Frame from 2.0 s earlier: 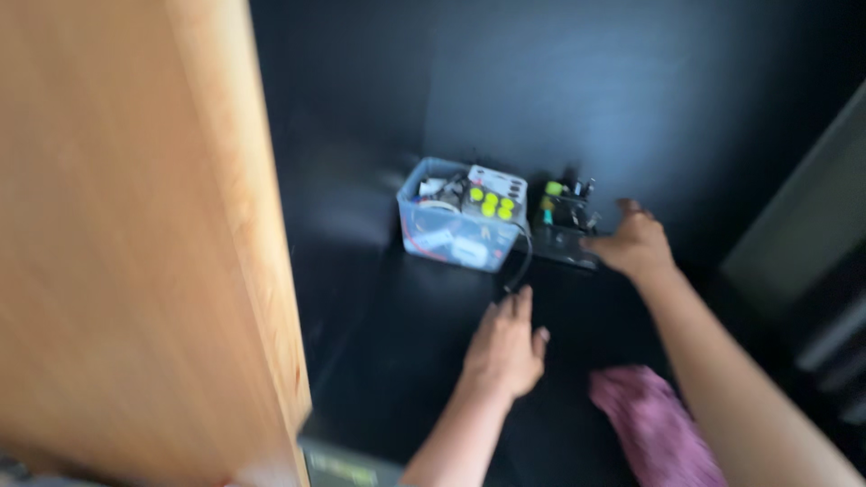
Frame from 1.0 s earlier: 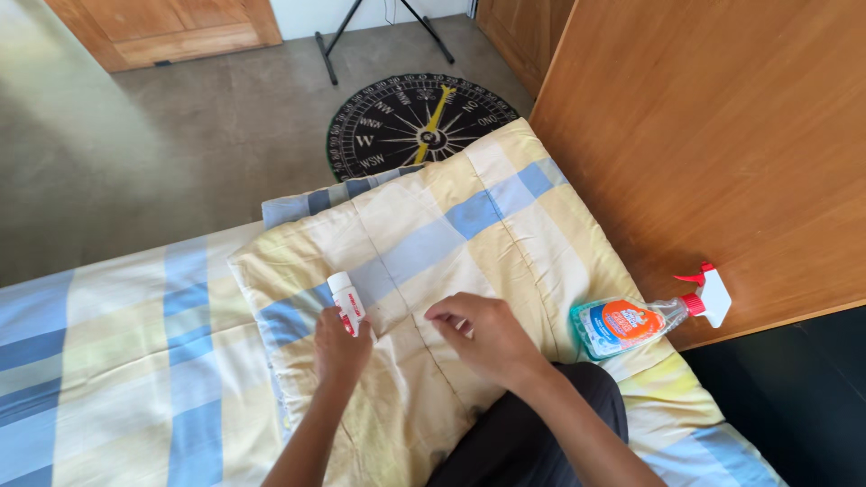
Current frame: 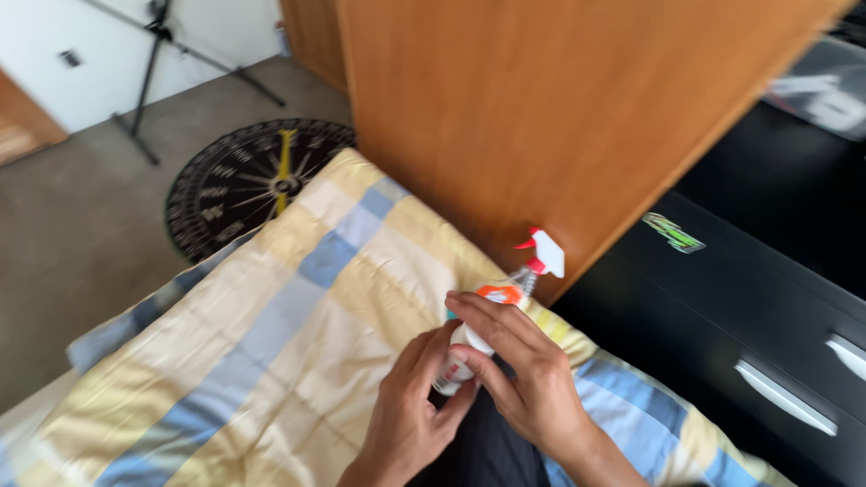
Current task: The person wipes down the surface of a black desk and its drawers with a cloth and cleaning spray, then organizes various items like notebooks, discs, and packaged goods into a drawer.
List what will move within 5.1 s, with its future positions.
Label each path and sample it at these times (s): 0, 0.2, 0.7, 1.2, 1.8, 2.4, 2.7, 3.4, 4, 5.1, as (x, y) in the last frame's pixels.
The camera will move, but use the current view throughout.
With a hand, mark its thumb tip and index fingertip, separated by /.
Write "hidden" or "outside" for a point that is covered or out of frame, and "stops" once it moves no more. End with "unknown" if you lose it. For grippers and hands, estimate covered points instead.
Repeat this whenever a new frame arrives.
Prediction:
small white bottle with red lettering: (460, 358) (568, 377) outside outside outside outside stops
pink cloth: outside outside outside outside outside outside outside (788, 296) (708, 296) outside
left hand: (470, 381)/(456, 324) (548, 389)/(537, 332) outside/(852, 230) outside (851, 194)/(828, 170) (850, 199)/(851, 168) outside/(860, 167) (823, 220)/(821, 212) outside outside
right hand: (452, 355)/(453, 304) (536, 346)/(538, 325) (764, 333)/(822, 271) outside (856, 161)/outside outside outside (695, 290)/(700, 265) (725, 347)/(731, 337) outside

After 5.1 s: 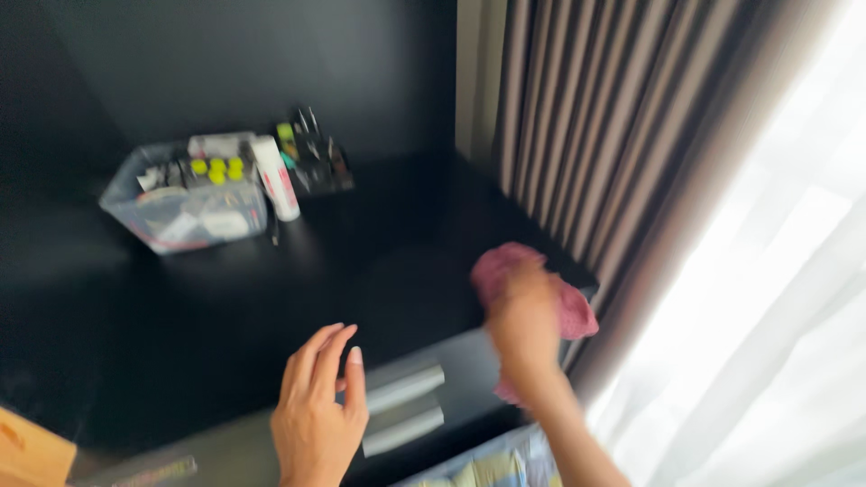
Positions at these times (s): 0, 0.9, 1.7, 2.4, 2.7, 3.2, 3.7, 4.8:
pink cloth: (528, 291) (487, 203) (498, 278) (381, 416) (383, 407) (399, 431) (427, 478) outside
black drawer with silver handle: (399, 381) (399, 381) (399, 381) (399, 381) (411, 392) (423, 402) (412, 440) outside
left hand: (354, 353)/(352, 329) (366, 288)/(338, 267) (360, 336)/(336, 306) outside outside outside (328, 452)/(307, 425) outside
right hand: (496, 294)/(502, 271) (451, 182)/(459, 163) (463, 299)/(459, 280) (404, 370)/(393, 361) (415, 369)/(395, 364) (427, 392)/(406, 383) (424, 461)/(436, 391) outside

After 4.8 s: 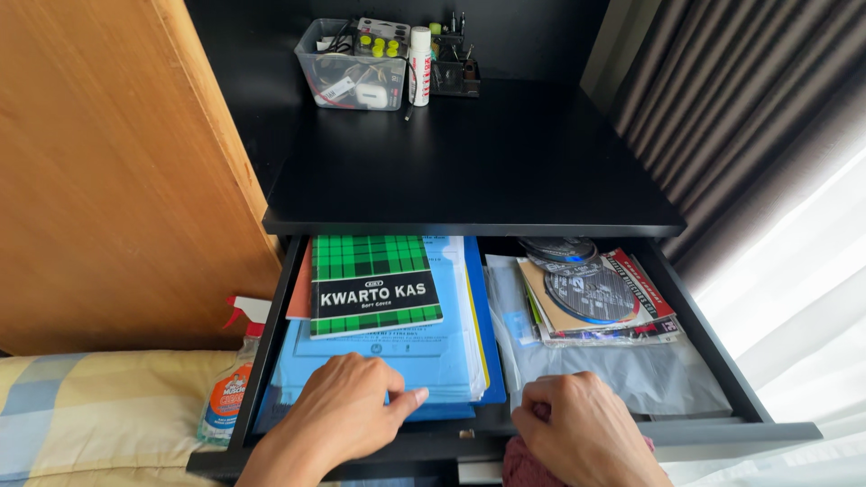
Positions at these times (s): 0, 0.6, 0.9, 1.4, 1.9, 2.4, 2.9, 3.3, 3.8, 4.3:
pink cloth: (530, 464) (653, 395) (663, 336) (641, 335) (645, 335) (650, 354) (635, 370) (628, 361) (641, 338) (693, 314)
stack of discs and plastic packages: (595, 318) (595, 318) (595, 318) (594, 286) (595, 289) (595, 286) (592, 286) (591, 282) (591, 278) (603, 274)
left hand: (422, 396)/(391, 415) (483, 369)/(467, 373) (556, 273)/(530, 265) (554, 230)/(522, 235) (545, 250)/(515, 245) (571, 298)/(534, 266) (578, 274)/(559, 238) (570, 274)/(557, 242) (560, 273)/(554, 248) (540, 397)/(554, 339)
right hand: (519, 410)/(531, 413) (620, 344)/(615, 346) (634, 294)/(630, 285) (623, 281)/(638, 286) (629, 277)/(641, 281) (634, 301)/(646, 304) (593, 341)/(614, 330) (588, 328)/(609, 326) (597, 313)/(628, 304) (581, 324)/(590, 260)

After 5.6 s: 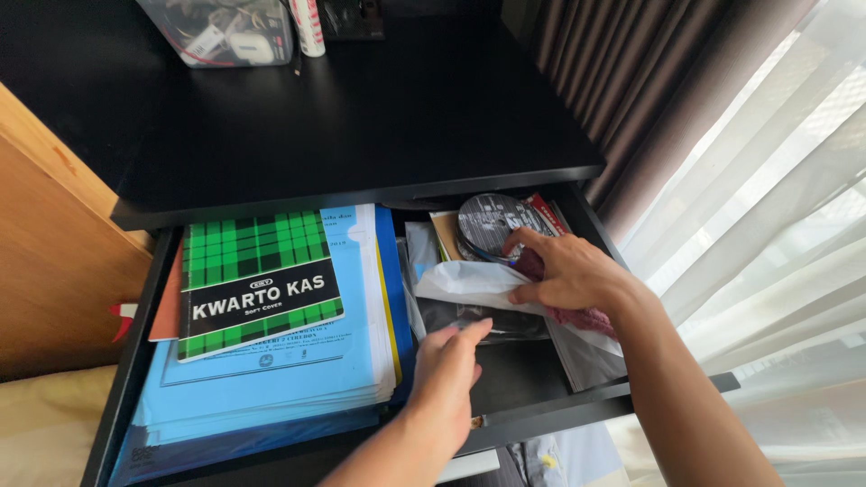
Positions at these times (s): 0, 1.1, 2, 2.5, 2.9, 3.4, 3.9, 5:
pink cloth: (575, 311) (607, 275) (571, 412) outside outside outside outside outside
cleaning spray bottle with orange label: (124, 318) (124, 318) (124, 318) (124, 318) (124, 318) (124, 318) (92, 428) outside
stack of discs and plastic packages: (494, 264) (503, 260) (347, 353) outside outside outside outside outside
left hand: (487, 325)/(481, 335) (423, 259)/(465, 252) (281, 307)/(335, 259) outside outside outside (99, 412)/(82, 393) outside
right hand: (510, 302)/(509, 252) (517, 297)/(510, 255) (404, 441)/(362, 404) outside outside outside outside outside

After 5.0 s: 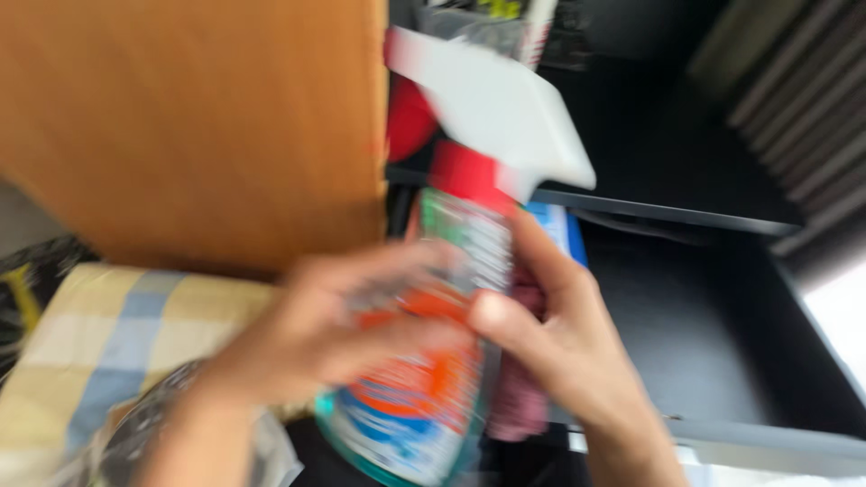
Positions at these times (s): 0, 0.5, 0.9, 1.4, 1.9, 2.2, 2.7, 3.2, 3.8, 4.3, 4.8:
pink cloth: (518, 379) outside outside outside outside (844, 259) (704, 257) (658, 302) stops
cleaning spray bottle with orange label: (440, 298) outside outside outside outside (684, 219) (607, 112) (572, 77) (572, 76) (581, 80) (581, 80)
flat black pouch: (643, 227) (643, 227) (643, 227) (643, 227) (643, 227) (643, 227) (643, 227) (664, 216) (650, 227) (685, 206) (303, 270)
left hand: (433, 336)/(450, 264) outside (725, 357)/(694, 342) (708, 348)/(675, 338) outside (712, 291)/(684, 195) (634, 160)/(607, 89) (604, 118)/(567, 58) (618, 131)/(542, 53) (678, 169)/(603, 180) (215, 358)/(278, 283)
right hand: (461, 289)/(469, 201) outside outside outside outside (790, 229)/(814, 139) (690, 279)/(690, 260) (649, 245)/(639, 206) (663, 274)/(654, 239) (758, 329)/(717, 257) (383, 372)/(374, 307)

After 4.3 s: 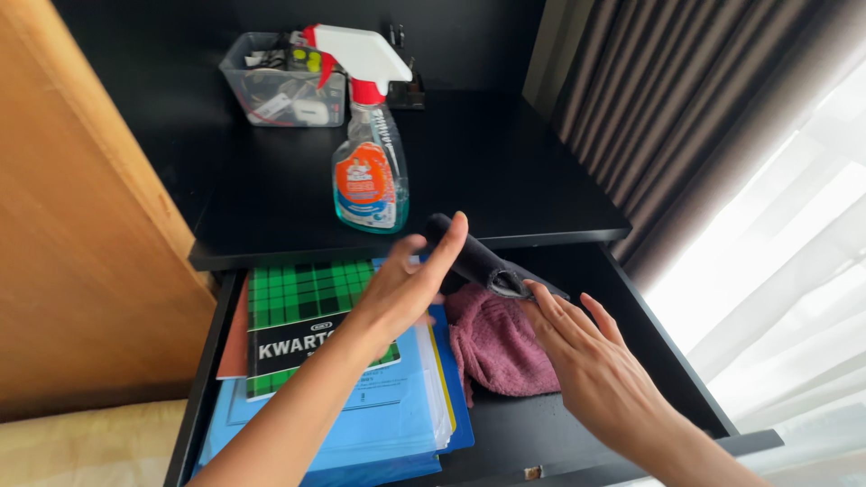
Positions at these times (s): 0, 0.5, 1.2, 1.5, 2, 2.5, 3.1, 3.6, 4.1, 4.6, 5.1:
pink cloth: (498, 345) (498, 345) (498, 345) (497, 354) (520, 290) (505, 292) (529, 363) (519, 281) (546, 267) (543, 421) (520, 431)
flat black pouch: (480, 261) outside outside outside hidden hidden hidden hidden hidden hidden hidden
left hand: (458, 232)/(417, 243) outside outside (387, 381)/(367, 329) (453, 318)/(427, 274) (453, 318)/(426, 277) (453, 317)/(427, 275) (457, 314)/(432, 273) (460, 315)/(433, 275) (463, 315)/(438, 274) (461, 301)/(456, 281)
right hand: (576, 355)/(527, 296) outside outside (494, 320)/(486, 291) (493, 293)/(490, 275) (450, 295)/(445, 265) (514, 377)/(504, 360) (497, 311)/(498, 301) (526, 278)/(528, 273) (573, 451)/(554, 439) (545, 460)/(505, 441)

